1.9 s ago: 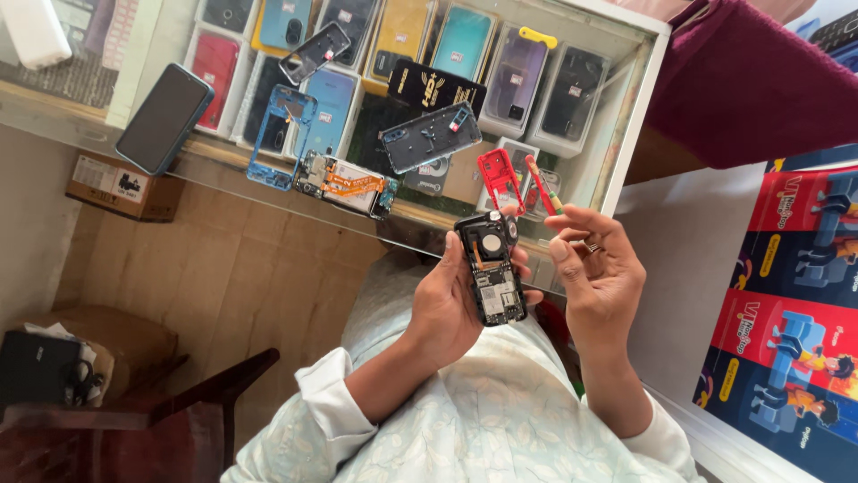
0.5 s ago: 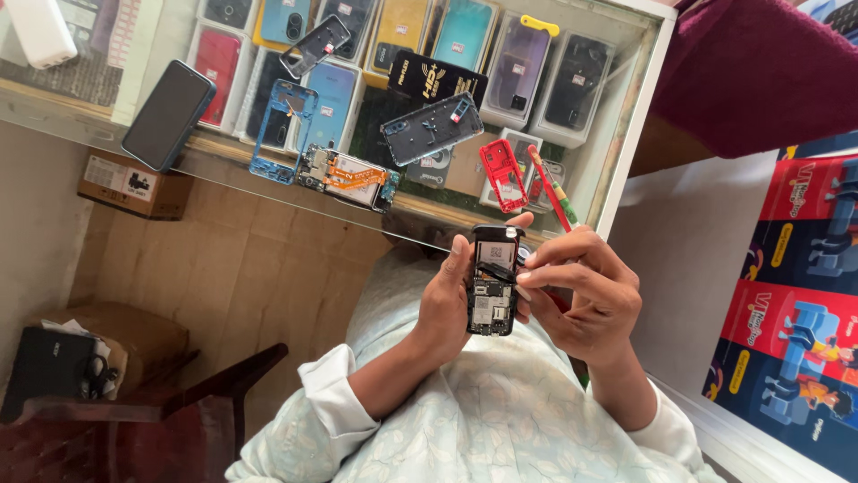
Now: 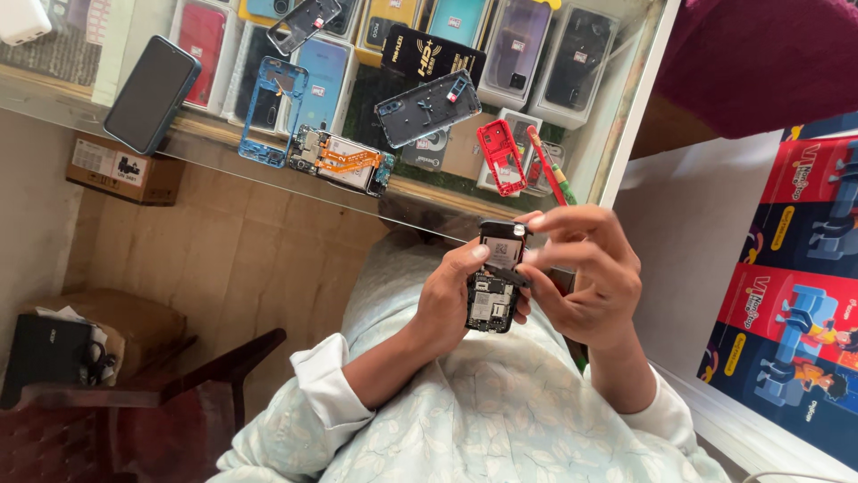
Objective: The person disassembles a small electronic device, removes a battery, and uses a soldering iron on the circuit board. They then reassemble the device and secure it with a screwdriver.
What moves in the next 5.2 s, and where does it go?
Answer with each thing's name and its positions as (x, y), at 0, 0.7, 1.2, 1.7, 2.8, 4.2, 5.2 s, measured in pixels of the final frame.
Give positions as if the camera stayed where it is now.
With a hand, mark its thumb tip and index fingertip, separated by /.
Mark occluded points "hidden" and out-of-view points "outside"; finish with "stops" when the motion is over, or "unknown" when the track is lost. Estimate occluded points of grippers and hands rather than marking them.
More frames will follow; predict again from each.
opened black keypad phone: (496, 276) (491, 275) (490, 272) (490, 274) (483, 276) (480, 274) (467, 264)
left hand: (479, 247)/(521, 246) (473, 243)/(517, 244) (466, 235)/(522, 219) (469, 248)/(516, 222) (464, 257)/(510, 239) (473, 280)/(510, 231) (475, 262)/(490, 202)
right hand: (520, 266)/(531, 261) (527, 240)/(532, 231) (528, 251)/(529, 243) (514, 251)/(521, 234) (496, 268)/(508, 229) (502, 266)/(524, 217) (520, 276)/(516, 263)

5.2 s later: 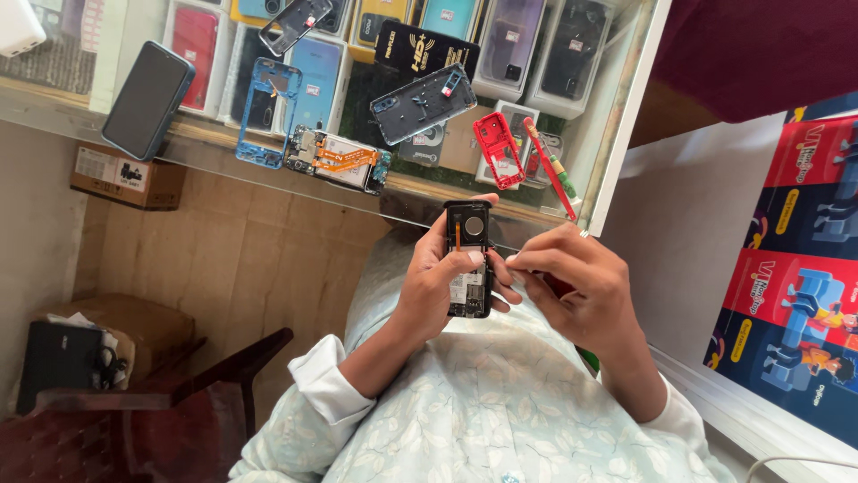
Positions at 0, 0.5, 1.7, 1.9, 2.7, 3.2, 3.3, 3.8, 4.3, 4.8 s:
opened black keypad phone: (468, 259) (486, 266) (489, 273) (489, 272) (492, 281) (486, 277) (483, 278) (475, 273) (483, 278) (485, 278)
left hand: (475, 257)/(489, 196) (481, 275)/(508, 204) (480, 259)/(512, 235) (481, 258)/(512, 238) (493, 263)/(517, 258) (491, 252)/(516, 250) (490, 250)/(517, 251) (482, 243)/(505, 247) (491, 255)/(508, 251) (496, 257)/(514, 251)
right hand: (521, 270)/(517, 257) (511, 254)/(523, 213) (500, 266)/(516, 226) (502, 265)/(517, 227) (519, 247)/(520, 242) (548, 225)/(518, 223) (551, 224)/(515, 222) (537, 243)/(516, 236) (520, 251)/(514, 237) (511, 246)/(515, 250)

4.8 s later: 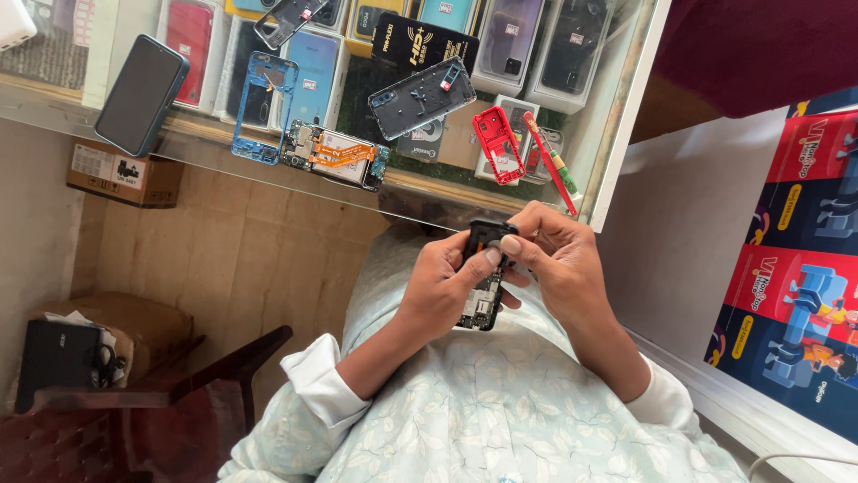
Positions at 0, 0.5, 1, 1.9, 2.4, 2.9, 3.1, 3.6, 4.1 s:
opened black keypad phone: (484, 275) (470, 265) (475, 267) (476, 269) (479, 265) (475, 265) (473, 266) (470, 269) (475, 275)
left hand: (496, 253)/(514, 247) (477, 236)/(497, 233) (487, 254)/(495, 233) (489, 255)/(497, 229) (491, 250)/(498, 226) (488, 251)/(493, 225) (488, 253)/(492, 226) (481, 256)/(490, 228) (488, 264)/(499, 234)
right hand: (511, 241)/(515, 246) (519, 248)/(514, 230) (513, 241)/(516, 221) (589, 238)/(579, 241) outside outside outside (540, 218)/(554, 203) (520, 215)/(509, 202)

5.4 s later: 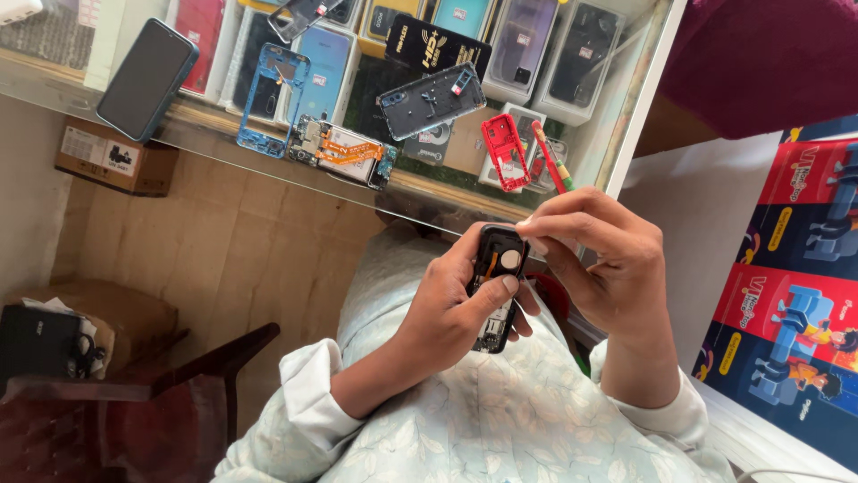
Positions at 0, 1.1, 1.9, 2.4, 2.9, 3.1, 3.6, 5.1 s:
left hand: (513, 276)/(523, 253) (513, 275)/(522, 248) (514, 274)/(521, 252) (515, 279)/(521, 258) (517, 270)/(516, 262) (516, 268)/(515, 263) (515, 269)/(518, 267) (525, 274)/(522, 271)
right hand: (531, 234)/(526, 223) (540, 235)/(540, 218) (531, 238)/(533, 226) (538, 239)/(537, 229) (538, 238)/(530, 229) (541, 246)/(531, 229) (532, 256)/(529, 241) (535, 253)/(537, 250)

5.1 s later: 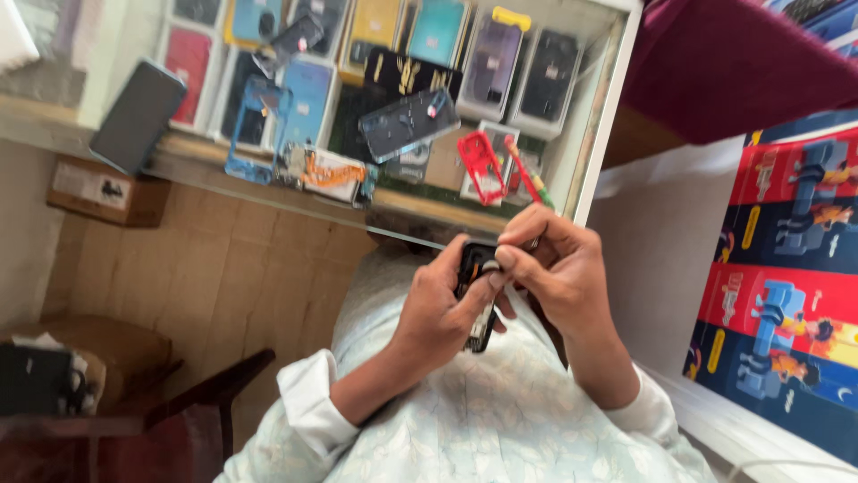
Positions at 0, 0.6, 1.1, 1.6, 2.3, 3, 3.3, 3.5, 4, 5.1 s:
opened black keypad phone: (479, 295) (477, 294) (467, 295) (461, 288) (463, 289) stops
left hand: (501, 273)/(499, 271) (478, 263)/(502, 261) (463, 256)/(490, 257) (470, 265)/(484, 244) (474, 269)/(483, 256) (477, 283)/(487, 235) (477, 285)/(491, 238) (477, 289)/(494, 239) (475, 281)/(494, 237) (477, 270)/(476, 260)
right hand: (509, 253)/(511, 251) (506, 251)/(512, 244) (490, 251)/(498, 244) (517, 230)/(497, 221) (513, 276)/(514, 251) (497, 291)/(501, 273) (499, 275)/(501, 259) (496, 274)/(498, 261) (492, 268)/(498, 256) (487, 260)/(483, 244)

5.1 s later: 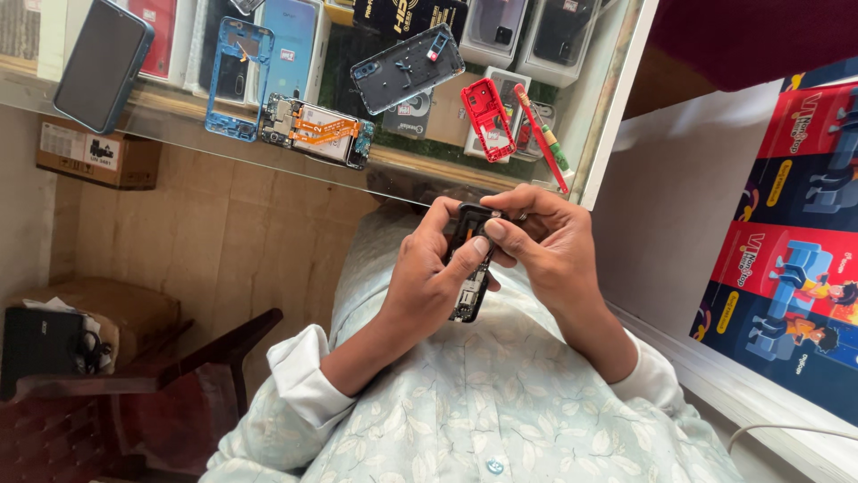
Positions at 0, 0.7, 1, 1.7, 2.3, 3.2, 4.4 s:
opened black keypad phone: (471, 263) (429, 247) (409, 234) (383, 196) (371, 192) (366, 220) (458, 158)
green and yellow screwdriver: (551, 140) (551, 140) (551, 140) (525, 136) (458, 140) (420, 199) (576, 156)
left hand: (482, 237)/(481, 224) (433, 214)/(444, 210) (407, 204)/(423, 194) (368, 178)/(406, 154) (383, 175)/(397, 171) (386, 198)/(397, 198) (484, 131)/(490, 139)
right hand: (494, 225)/(489, 206) (551, 171)/(555, 162) (562, 163)/(571, 152) (538, 158)/(532, 142) (461, 149)/(459, 136) (403, 198)/(403, 195) (564, 172)/(568, 164)

